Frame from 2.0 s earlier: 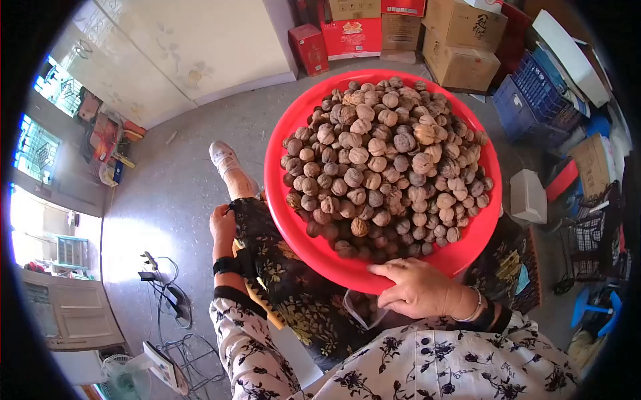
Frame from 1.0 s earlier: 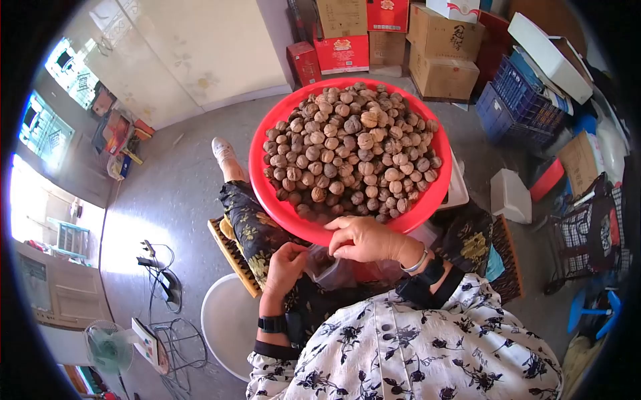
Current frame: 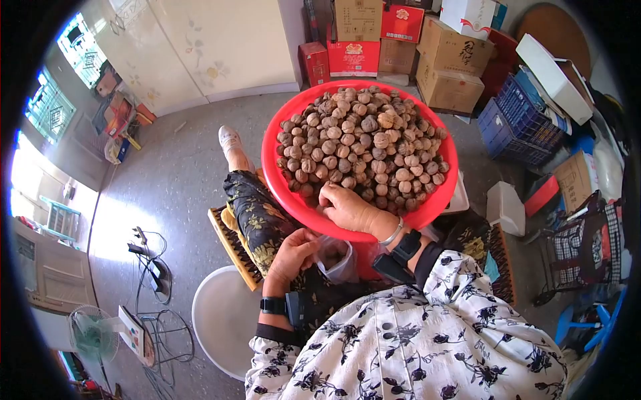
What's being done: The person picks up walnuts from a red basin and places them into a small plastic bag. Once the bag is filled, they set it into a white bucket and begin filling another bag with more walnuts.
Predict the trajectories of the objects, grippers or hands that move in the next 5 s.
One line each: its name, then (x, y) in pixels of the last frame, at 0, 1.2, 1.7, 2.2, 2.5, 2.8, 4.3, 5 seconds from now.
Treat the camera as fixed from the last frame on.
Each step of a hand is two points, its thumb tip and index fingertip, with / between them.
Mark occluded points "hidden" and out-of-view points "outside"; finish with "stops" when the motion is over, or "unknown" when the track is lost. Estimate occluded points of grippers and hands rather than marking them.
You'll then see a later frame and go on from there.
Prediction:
brown walnut: hidden hidden (352, 186) (356, 199) (357, 199) (359, 200) (333, 259) hidden
right hand: (328, 208)/(325, 202) (357, 216)/(355, 209) (356, 198)/(352, 177) (359, 204)/(357, 193) (355, 203)/(358, 191) (361, 198)/(358, 198) (353, 214)/(346, 203) (353, 210)/(352, 200)

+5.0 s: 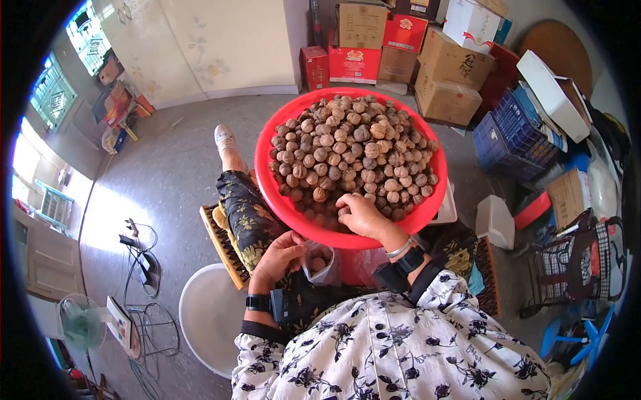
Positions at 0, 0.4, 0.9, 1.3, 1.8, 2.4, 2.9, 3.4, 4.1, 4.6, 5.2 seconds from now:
right hand: (341, 216)/(341, 207) (337, 214)/(339, 211) (329, 227)/(328, 220) (351, 212)/(350, 207) (337, 225)/(332, 216) (335, 227)/(332, 218) (338, 206)/(333, 204) (326, 240)/(321, 230) (346, 222)/(344, 214) (343, 227)/(339, 221) (344, 227)/(345, 220)

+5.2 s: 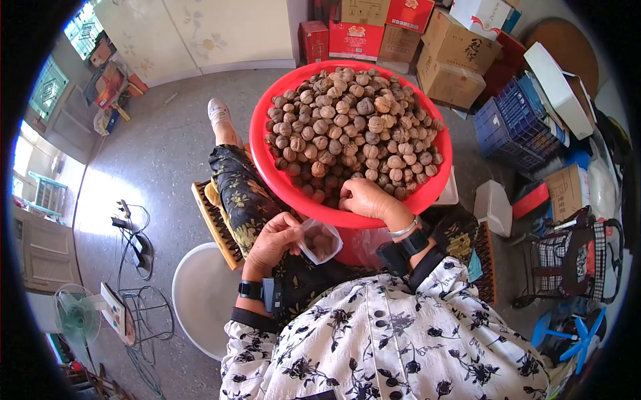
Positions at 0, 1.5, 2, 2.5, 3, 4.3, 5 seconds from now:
small clear plastic bag: (320, 242) (311, 242) (330, 261) (323, 259) (331, 252) (328, 246) (325, 248)
left hand: (299, 227)/(296, 230) (294, 226)/(297, 226) (327, 238)/(330, 236) (328, 240)/(329, 236) (321, 268)/(331, 239) (307, 248)/(306, 248) (310, 247)/(309, 246)
right hand: (343, 205)/(345, 198) (334, 224)/(328, 212) (354, 255)/(345, 242) (340, 254)/(341, 243) (342, 252)/(345, 245) (346, 243)/(346, 241) (353, 240)/(352, 237)

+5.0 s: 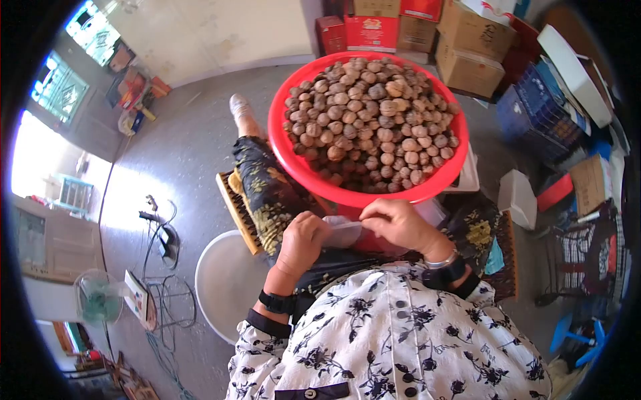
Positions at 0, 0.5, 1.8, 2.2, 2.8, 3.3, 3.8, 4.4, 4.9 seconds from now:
small clear plastic bag: (340, 232) (226, 235) (283, 289) hidden hidden hidden hidden hidden hidden
wooden folding stool with woven seat: (239, 209) (239, 209) (239, 209) (233, 204) (234, 184) (232, 183) (231, 183) (235, 175) (240, 171)
left hand: (326, 231)/(324, 229) (201, 245)/(201, 249) (272, 288)/(271, 289) (248, 220)/(251, 230) (250, 213)/(252, 214) (248, 216)/(250, 215) (248, 216)/(249, 213) (281, 196)/(290, 195) (264, 188)/(279, 188)
right hand: (367, 222)/(365, 219) (374, 184)/(375, 182) (372, 185)/(373, 181) (374, 184)/(374, 181) (374, 183)/(376, 182) (373, 183)/(376, 182) (375, 182)/(377, 180) (412, 164)/(412, 163) (476, 181)/(470, 188)

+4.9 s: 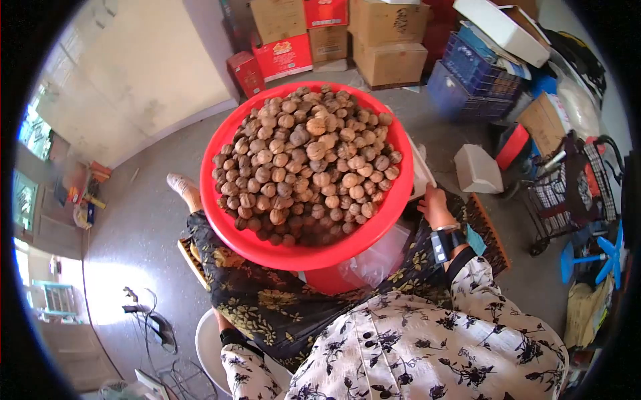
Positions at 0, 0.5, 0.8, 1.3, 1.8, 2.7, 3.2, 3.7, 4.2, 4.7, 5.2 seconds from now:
wooden folding stool with woven seat: (195, 262) (197, 265) (198, 265) (197, 269) (198, 268) (198, 276) stops
left hand: (225, 259)/(239, 254) (219, 298)/(228, 292) (223, 291)/(224, 289) (219, 289)/(221, 289) (223, 290)/(225, 290) (198, 284)/(194, 282) (226, 243)/(231, 251) (229, 231)/(231, 244) (232, 247)/(236, 259) (258, 263)/(262, 272) (271, 268)/(271, 276)
right hand: (427, 181)/(423, 189) (425, 188)/(420, 191) (423, 193)/(423, 191) (415, 195)/(416, 190) (417, 195)/(418, 188) (417, 169)/(410, 174) (396, 183)/(388, 178) (396, 192)/(388, 187) (407, 204)/(392, 216) (349, 259)/(350, 254) (384, 280)/(390, 276)

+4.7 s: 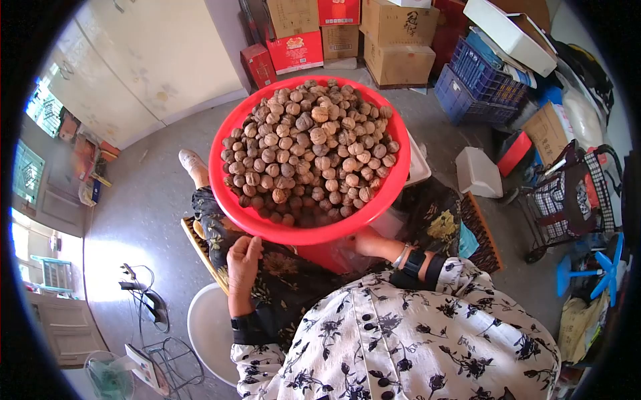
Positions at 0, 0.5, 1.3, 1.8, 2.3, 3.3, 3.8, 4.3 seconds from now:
small clear plastic bag: hidden (371, 255) (310, 249) (317, 264) (322, 270) (316, 265) (311, 269) (309, 267)
left hand: (257, 237)/(260, 248) (269, 243)/(269, 252) (282, 250)/(292, 237) (302, 257)/(306, 246) (303, 249)/(294, 240) (292, 259)/(292, 257) (288, 252)/(289, 251) (286, 248)/(286, 248)
right hand: (345, 245)/(347, 241) (377, 261)/(383, 257) (364, 287)/(368, 280) (344, 222)/(338, 225) (341, 258)/(338, 258) (334, 231)/(339, 230) (358, 195)/(365, 188) (340, 204)/(334, 196)

